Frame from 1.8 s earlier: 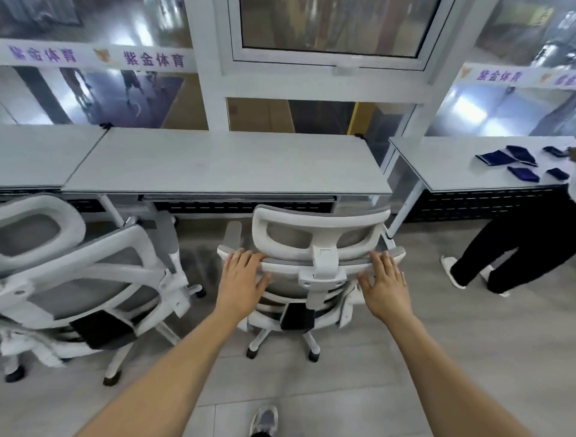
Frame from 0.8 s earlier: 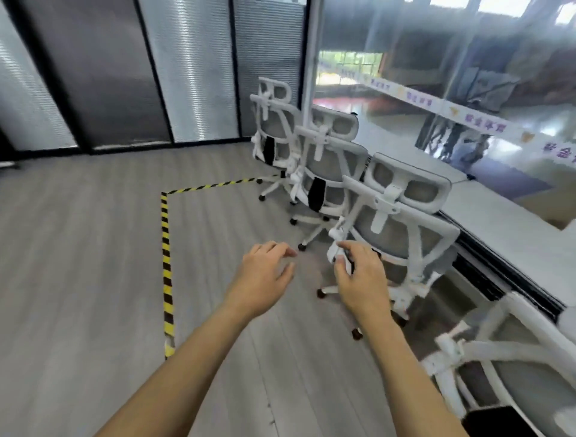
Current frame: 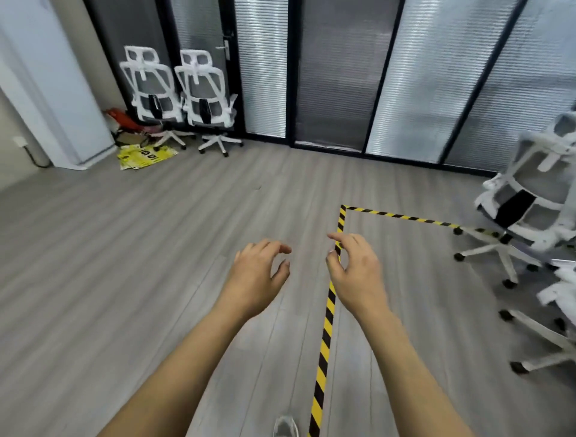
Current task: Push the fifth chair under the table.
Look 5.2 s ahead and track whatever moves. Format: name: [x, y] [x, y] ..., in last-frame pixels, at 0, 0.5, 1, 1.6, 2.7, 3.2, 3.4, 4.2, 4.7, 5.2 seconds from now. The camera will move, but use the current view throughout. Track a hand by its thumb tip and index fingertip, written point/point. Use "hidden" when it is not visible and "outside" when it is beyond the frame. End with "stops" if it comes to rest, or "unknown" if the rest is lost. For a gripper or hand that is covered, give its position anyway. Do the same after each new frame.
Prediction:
white office chair with grey mesh: [207, 101] [207, 101] [207, 101] [207, 101] [202, 87] [202, 89] [200, 91] [219, 100] [244, 109] [279, 121]
left hand: [285, 251]/[287, 242] [208, 135]/[209, 133] [197, 90]/[199, 89] [188, 66]/[188, 66] [189, 61]/[188, 60] [186, 67]/[186, 67] [184, 69]/[184, 68] [210, 80]/[214, 79] [241, 88]/[246, 90] [281, 103]/[288, 105]
right hand: [328, 242]/[324, 228] [230, 130]/[227, 124] [217, 88]/[215, 85] [201, 62]/[200, 60] [204, 63]/[208, 64] [200, 67]/[206, 70] [196, 70]/[202, 72] [211, 84]/[217, 88] [236, 96]/[240, 100] [269, 109]/[273, 118]

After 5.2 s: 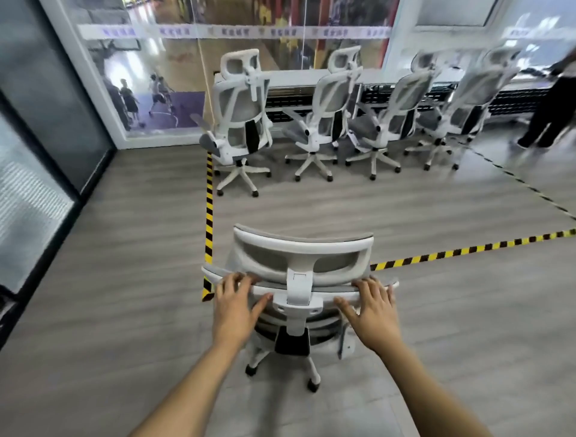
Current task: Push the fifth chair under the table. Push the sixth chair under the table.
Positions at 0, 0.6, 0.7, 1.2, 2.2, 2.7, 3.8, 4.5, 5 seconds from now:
white office chair with grey mesh: [295, 306] [322, 215] [319, 204] [304, 171] [291, 165] stops
left hand: [273, 289]/[262, 277] [317, 169]/[310, 165] [315, 158]/[308, 156] [299, 123]/[295, 120] [290, 129]/[284, 127] [315, 390]/[291, 398] unknown
right hand: [342, 294]/[353, 280] [360, 169]/[366, 169] [356, 158]/[361, 158] [334, 120]/[338, 119] [290, 120]/[283, 117] [257, 340]/[243, 346] unknown

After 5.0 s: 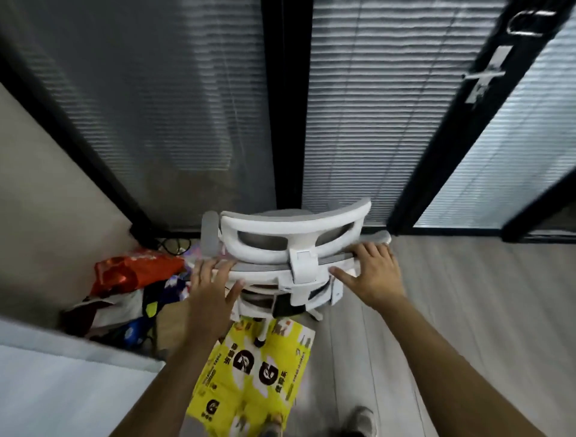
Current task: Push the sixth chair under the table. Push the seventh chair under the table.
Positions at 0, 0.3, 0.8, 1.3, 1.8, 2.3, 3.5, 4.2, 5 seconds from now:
white office chair with grey mesh: [292, 275] [326, 297] [457, 388] outside outside hidden hidden hidden outside
left hand: [241, 280]/[234, 265] [275, 292]/[274, 273] [477, 378]/[480, 360] outside outside unknown
right hand: [334, 271]/[352, 259] [374, 328]/[403, 324] outside outside unknown

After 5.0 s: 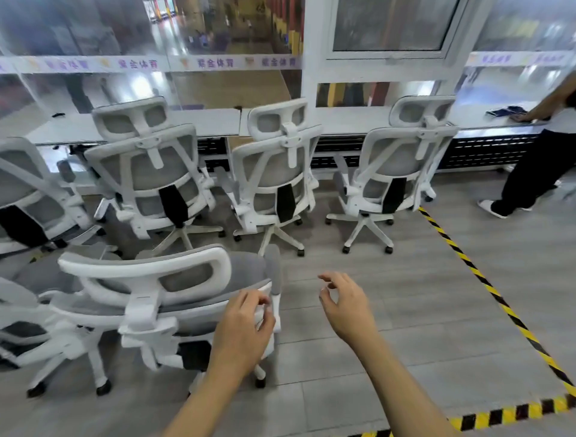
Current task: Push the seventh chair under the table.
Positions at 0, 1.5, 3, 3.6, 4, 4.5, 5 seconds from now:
white office chair with grey mesh: [392, 173] [392, 173] [411, 177] [403, 179] [396, 175] [406, 172] [409, 177]
left hand: [274, 309]/[274, 307] [414, 118]/[403, 118] [434, 127]/[421, 127] [426, 130]/[415, 130] [413, 132]/[402, 126] [375, 133]/[368, 129] [406, 138]/[403, 131]
right hand: [327, 287]/[323, 275] [456, 118]/[456, 117] [469, 125]/[468, 129] [463, 125]/[463, 130] [453, 123]/[454, 128] [417, 129]/[419, 127] [418, 138]/[424, 138]

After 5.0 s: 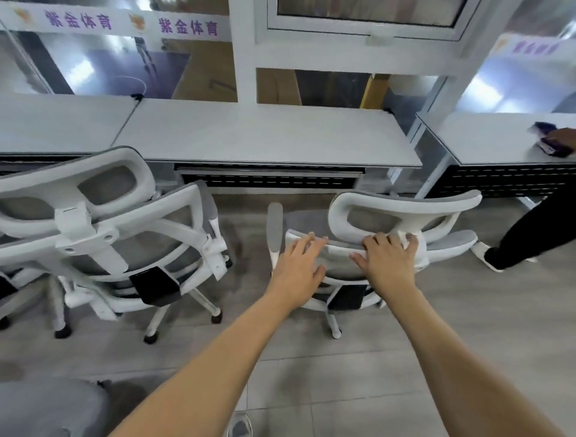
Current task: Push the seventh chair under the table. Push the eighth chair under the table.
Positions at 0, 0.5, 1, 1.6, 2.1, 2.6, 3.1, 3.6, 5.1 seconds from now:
white office chair with grey mesh: [360, 261] [409, 404] outside outside [358, 389] stops
white office chair with grey mesh: [131, 248] [131, 248] [131, 248] [131, 248] [131, 248] [131, 248] [131, 248] [140, 256] [307, 243]
left hand: [322, 266]/[324, 241] [358, 395]/[333, 365] outside outside outside outside outside [17, 251]/[7, 242] [261, 206]/[254, 199]
right hand: [355, 254]/[369, 252] [450, 402]/[450, 402] outside outside unknown

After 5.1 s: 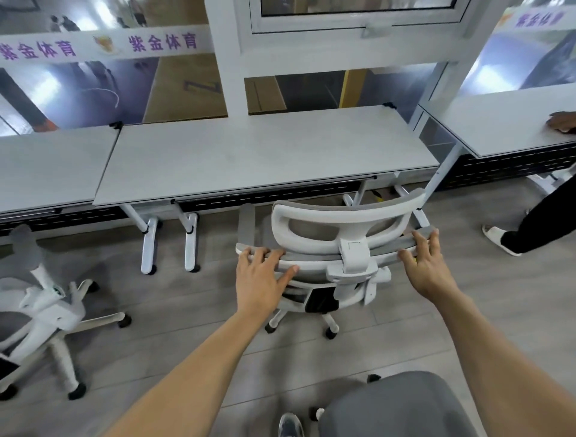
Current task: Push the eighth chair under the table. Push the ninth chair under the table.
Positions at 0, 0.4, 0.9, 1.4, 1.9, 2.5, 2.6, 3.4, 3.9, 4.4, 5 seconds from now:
white office chair with grey mesh: [328, 266] [331, 265] [333, 262] [333, 262] [333, 262] [333, 262] [333, 262] [333, 262] [333, 262] [333, 262] [356, 253]
white office chair with grey mesh: [32, 324] [32, 324] [32, 324] [32, 324] [32, 324] outside outside outside outside outside outside
left hand: [295, 265]/[282, 254] [302, 266]/[288, 254] [232, 291]/[231, 271] outside outside outside outside outside outside outside [13, 322]/outside
right hand: [401, 250]/[412, 232] [406, 244]/[415, 225] [342, 265]/[344, 252] [96, 291]/[90, 272] outside outside outside [26, 337]/[34, 320] [46, 316]/[53, 301] [31, 326]/[35, 310] [244, 272]/[257, 251]

